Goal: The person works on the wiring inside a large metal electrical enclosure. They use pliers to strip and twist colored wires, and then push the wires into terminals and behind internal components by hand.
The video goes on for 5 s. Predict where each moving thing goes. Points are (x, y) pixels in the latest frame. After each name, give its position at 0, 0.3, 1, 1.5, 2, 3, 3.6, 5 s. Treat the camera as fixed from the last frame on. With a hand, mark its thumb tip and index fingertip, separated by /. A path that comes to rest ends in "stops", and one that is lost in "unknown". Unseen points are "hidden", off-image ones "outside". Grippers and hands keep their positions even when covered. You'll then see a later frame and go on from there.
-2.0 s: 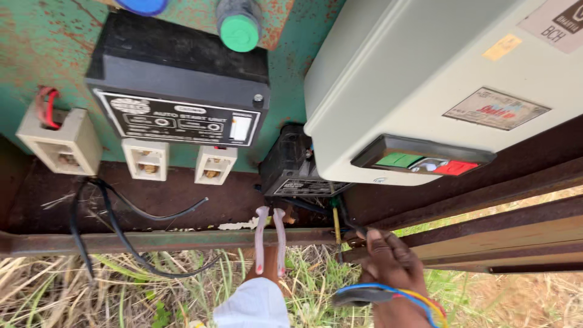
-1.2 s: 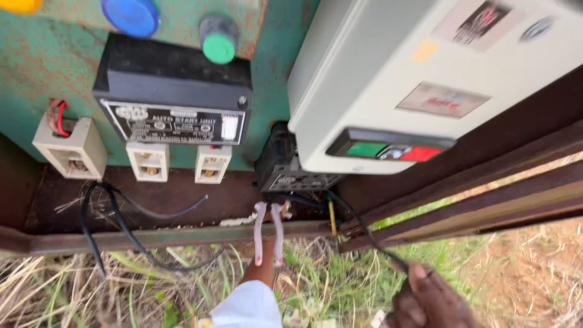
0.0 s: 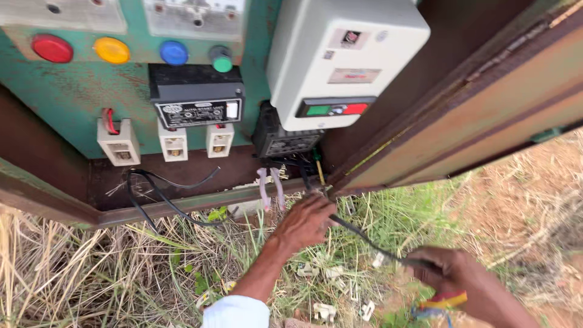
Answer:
black cable with red, yellow and blue wires: (363, 236) (364, 235) (355, 210) (341, 209) (312, 202) (311, 204) (310, 207) (322, 198)
left hand: (329, 223)/(333, 214) (335, 228)/(326, 224) (333, 215)/(326, 211) (329, 217)/(320, 221) (294, 198)/(293, 202) (305, 211)/(304, 218) (302, 216)/(296, 222) (311, 208)/(309, 213)
right hand: (408, 273)/(406, 263) (415, 248)/(408, 244) (402, 212)/(421, 206) (379, 206)/(377, 210) (319, 218)/(322, 217) (311, 202)/(302, 201) (302, 203)/(301, 201) (335, 200)/(336, 216)

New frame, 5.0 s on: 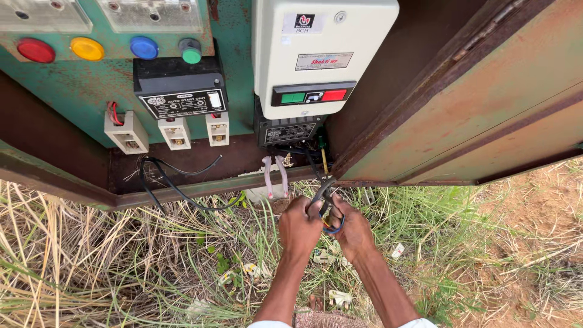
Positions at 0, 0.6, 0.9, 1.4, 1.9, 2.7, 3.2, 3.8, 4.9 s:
black cable with red, yellow and blue wires: (322, 195) (326, 188) (328, 201) (328, 226) (322, 242) (309, 235) (320, 239) (321, 251) (328, 269)
left hand: (312, 205)/(310, 210) (312, 190)/(309, 182) (315, 205)/(321, 177) (323, 226)/(344, 200) (319, 234)/(327, 218) (319, 217)/(323, 219) (312, 230)/(317, 241) (316, 190)/(320, 197) (319, 204)/(325, 206)
right hand: (336, 198)/(336, 214) (326, 212)/(330, 228) (332, 220)/(337, 238) (335, 240)/(338, 257) (328, 272)/(330, 293) (338, 232)/(346, 228) (317, 221)/(312, 225) (313, 231)/(312, 240) (325, 252)/(318, 259)

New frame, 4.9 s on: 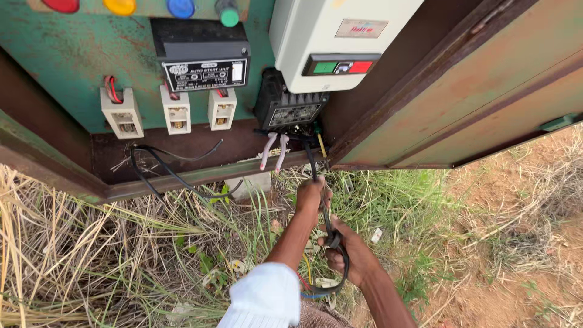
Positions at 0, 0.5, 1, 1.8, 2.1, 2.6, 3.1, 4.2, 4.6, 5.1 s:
black cable with red, yellow and blue wires: (333, 239) (345, 204) (321, 192) (320, 193) (321, 195) (323, 193) (324, 207) (314, 212) (321, 213) (309, 219)
left hand: (318, 179)/(324, 181) (302, 259)/(312, 257) (290, 233)/(290, 243) (292, 216)/(290, 231) (292, 215)/(294, 233) (318, 255)/(312, 261) (287, 241)/(282, 255) (280, 190)/(287, 194) (276, 206)/(283, 206) (285, 215)/(299, 217)
right hand: (333, 220)/(327, 228) (354, 188)/(345, 192) (303, 232)/(298, 228) (311, 243)/(310, 213) (300, 232)/(297, 218) (345, 179)/(339, 178) (340, 204)/(333, 192) (330, 213)/(315, 231) (307, 240)/(304, 260) (324, 211)/(310, 235)

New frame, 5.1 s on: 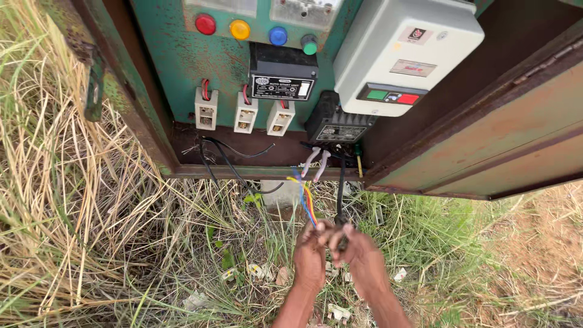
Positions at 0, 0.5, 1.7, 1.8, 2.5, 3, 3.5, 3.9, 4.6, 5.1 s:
black cable with red, yellow and blue wires: (340, 228) (326, 231) (343, 199) (341, 199) (337, 203) (336, 204) (342, 199) (343, 204) (338, 202) (329, 200)
pink-handled pliers: (319, 158) (320, 156) (371, 243) (364, 241) (364, 240) (356, 242) (351, 248) (353, 253) (347, 245) (340, 238)
left hand: (318, 221)/(330, 225) (304, 244)/(305, 236) (335, 211)/(328, 199) (338, 214)/(330, 201) (341, 222)/(340, 209) (338, 223)/(339, 212) (342, 221)/(337, 210) (344, 222)/(337, 207) (331, 212)/(332, 197) (325, 201)/(317, 204)
right hand: (355, 222)/(339, 241) (306, 173)/(328, 160) (371, 284)/(373, 247) (365, 280)/(364, 245) (371, 276)/(366, 230) (344, 261)/(346, 248) (344, 266)/(337, 275) (355, 276)/(346, 286) (355, 275)/(345, 286) (335, 269)/(332, 266)

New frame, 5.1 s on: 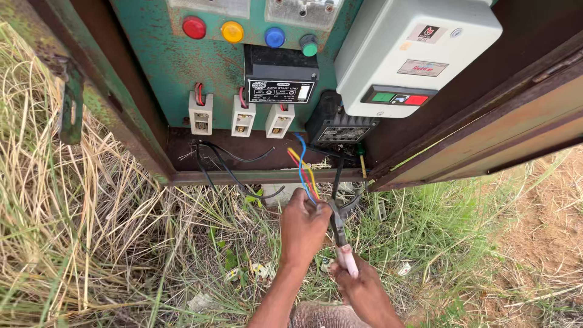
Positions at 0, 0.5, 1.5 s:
black cable with red, yellow and blue wires: (330, 204) (332, 211) (344, 233)
pink-handled pliers: (343, 244) (347, 258) (372, 279)
left hand: (325, 205)/(318, 208) (327, 225)/(322, 223) (339, 259)/(342, 257)
right hand: (338, 273)/(334, 270) (348, 281)/(335, 288) (383, 312)/(378, 271)

